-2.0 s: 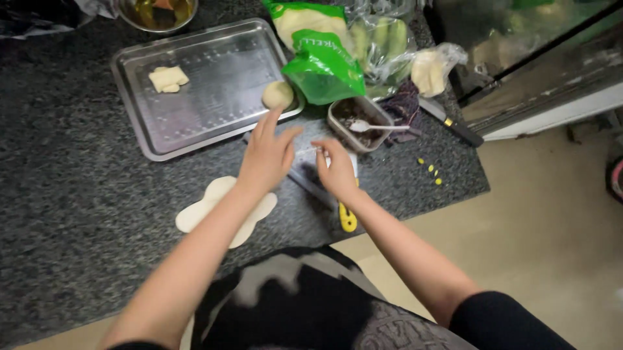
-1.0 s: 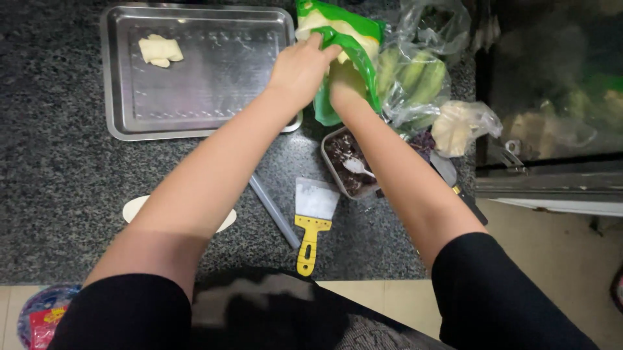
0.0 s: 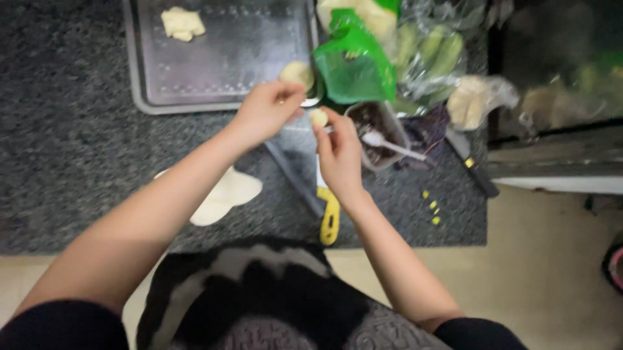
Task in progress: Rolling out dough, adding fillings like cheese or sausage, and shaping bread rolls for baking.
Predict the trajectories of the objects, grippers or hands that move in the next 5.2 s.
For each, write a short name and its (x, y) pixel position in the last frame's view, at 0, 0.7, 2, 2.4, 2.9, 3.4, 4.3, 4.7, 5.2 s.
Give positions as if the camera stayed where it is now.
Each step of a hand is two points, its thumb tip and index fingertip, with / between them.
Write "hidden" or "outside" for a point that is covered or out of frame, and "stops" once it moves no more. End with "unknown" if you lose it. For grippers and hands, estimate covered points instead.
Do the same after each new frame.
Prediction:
small clump of cheese: (318, 118) (169, 240) (190, 223) (237, 212) (270, 206) (272, 201) stops
gray rolling pin: (293, 179) (293, 179) (293, 179) (265, 164) (260, 144) (251, 157) stops
yellow-handled scraper: (327, 197) (327, 197) (327, 197) (327, 197) (327, 197) (316, 193) (308, 207) (302, 218) (295, 216)
left hand: (301, 97)/(304, 93) (166, 238)/(175, 222) (185, 221)/(200, 217) (233, 217)/(239, 204) (266, 210)/(270, 200) (273, 205)/(268, 194) stops
right hand: (324, 122)/(327, 110) (159, 254)/(159, 231) (183, 239)/(186, 220) (283, 215)/(295, 200) (309, 169)/(309, 163) (315, 230)/(298, 222) (292, 222)/(304, 209) (282, 230)/(289, 214) (279, 228)/(284, 211)

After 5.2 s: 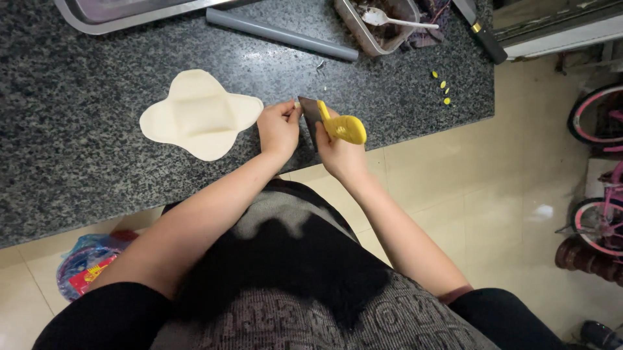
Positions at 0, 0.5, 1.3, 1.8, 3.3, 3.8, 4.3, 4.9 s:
small clump of cheese: (297, 104) (296, 105) (302, 113) (301, 111) (206, 120) (208, 122) stops
yellow-handled scraper: (326, 120) (319, 110) (366, 106) (347, 104) (346, 116) (346, 116) (346, 116) (351, 99)
left hand: (298, 107)/(294, 102) (297, 109)/(295, 106) (293, 112)/(291, 105) (295, 111)/(289, 104) (204, 133)/(199, 117) (205, 134)/(198, 119) (215, 142)/(210, 119) (247, 127)/(247, 113)
right hand: (319, 126)/(321, 106) (315, 120)/(314, 104) (352, 114)/(357, 95) (359, 112)/(329, 85) (221, 130)/(218, 112) (221, 130)/(221, 116) (222, 127)/(220, 121) (329, 112)/(335, 106)

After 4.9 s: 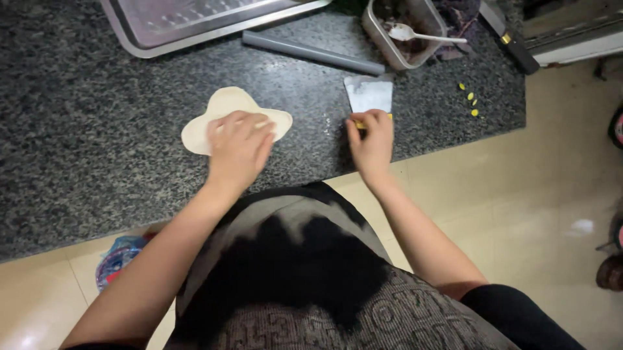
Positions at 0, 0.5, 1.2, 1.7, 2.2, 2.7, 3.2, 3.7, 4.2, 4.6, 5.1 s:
yellow-handled scraper: (371, 114) (376, 117) (394, 129) (389, 114) (380, 115) stops
left hand: (270, 139)/(271, 125) (329, 131)/(320, 107) (329, 120)/(323, 115) (321, 109)/(314, 108) (227, 128)/(222, 130) (225, 127)/(225, 127) (230, 133)/(219, 135) (258, 126)/(250, 122) (306, 104)/(302, 97) (307, 105)/(303, 103) (314, 110)/(307, 105)
right hand: (348, 124)/(354, 118) (368, 131)/(393, 113) (392, 141)/(411, 121) (384, 120)/(403, 104) (341, 101)/(347, 102) (241, 127)/(245, 123) (252, 136)/(260, 132) (325, 121)/(334, 117) (365, 128)/(369, 130) (358, 126)/(362, 127) (348, 120)/(355, 119)

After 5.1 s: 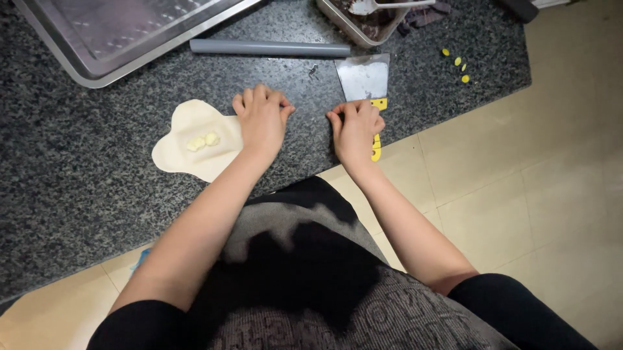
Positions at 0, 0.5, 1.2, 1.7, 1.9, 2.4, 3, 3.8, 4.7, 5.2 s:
small clump of cheese: (202, 142) (200, 135) (197, 128) (196, 126) (198, 124) (200, 125) (194, 121) (198, 116) (210, 115) (210, 120)
left hand: (292, 109)/(285, 105) (246, 126)/(239, 121) (194, 135)/(185, 133) (191, 135)/(181, 129) (191, 131)/(178, 131) (179, 124)/(169, 123) (174, 118)/(163, 109) (182, 123)/(170, 112) (186, 124)/(175, 114) (191, 124)/(178, 112)
right hand: (329, 115)/(337, 113) (280, 117)/(286, 116) (209, 129)/(214, 124) (207, 127)/(219, 128) (205, 125)/(211, 123) (271, 20)/(260, 6) outside outside outside outside

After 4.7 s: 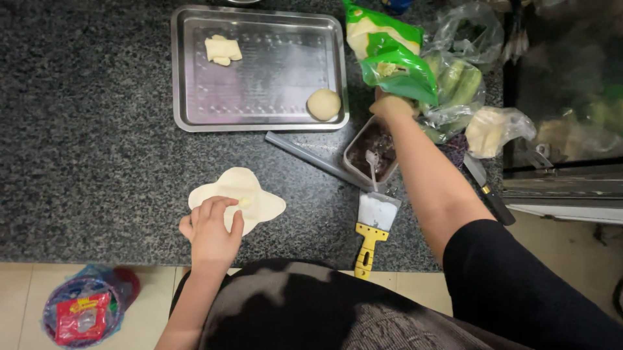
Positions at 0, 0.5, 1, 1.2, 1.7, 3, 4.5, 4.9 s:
four-lobed flat dough sheet: (239, 198) (239, 198) (239, 198) (239, 198) (239, 198) (239, 198) (236, 224) (236, 221)
orange-pink split sausage: (373, 101) (363, 101) (250, 99) (236, 111) (169, 233) (195, 252) (156, 302) (156, 302)
pale pink split sausage: hidden hidden (251, 104) (238, 106) (236, 152) stops
left hand: (239, 214)/(232, 204) (243, 216)/(238, 204) (217, 223)/(211, 210) (192, 228)/(186, 216) (189, 226)/(179, 196) (209, 221)/(206, 217) (220, 200)/(215, 196) (214, 188)/(215, 183)
right hand: (371, 107)/(384, 86) (366, 108)/(371, 94) (259, 114)/(268, 96) (252, 123)/(261, 108) (218, 210)/(217, 200) (236, 224)/(249, 216) (239, 199)/(248, 194) (248, 188)/(250, 184)

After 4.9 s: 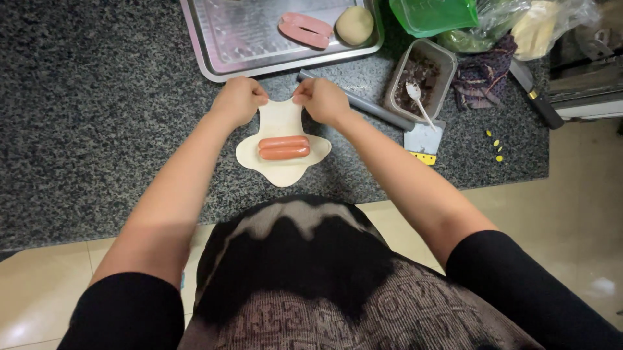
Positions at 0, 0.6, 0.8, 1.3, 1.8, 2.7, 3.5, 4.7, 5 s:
four-lobed flat dough sheet: (283, 142) (284, 153) (284, 153) (286, 157) stops
left hand: (264, 102)/(263, 97) (267, 153)/(266, 148) (268, 164)/(268, 160) (270, 171)/(272, 168) (269, 170)/(272, 166) (271, 167)/(283, 142) (279, 171)/(283, 147) (266, 182)/(284, 163) (266, 182)/(285, 164)
right hand: (298, 99)/(299, 95) (307, 149)/(308, 146) (307, 163)/(307, 159) (306, 168)/(303, 164) (304, 174)/(301, 165) (305, 170)/(292, 146) (297, 171)/(287, 151) (307, 178)/(289, 163) (306, 178)/(289, 164)

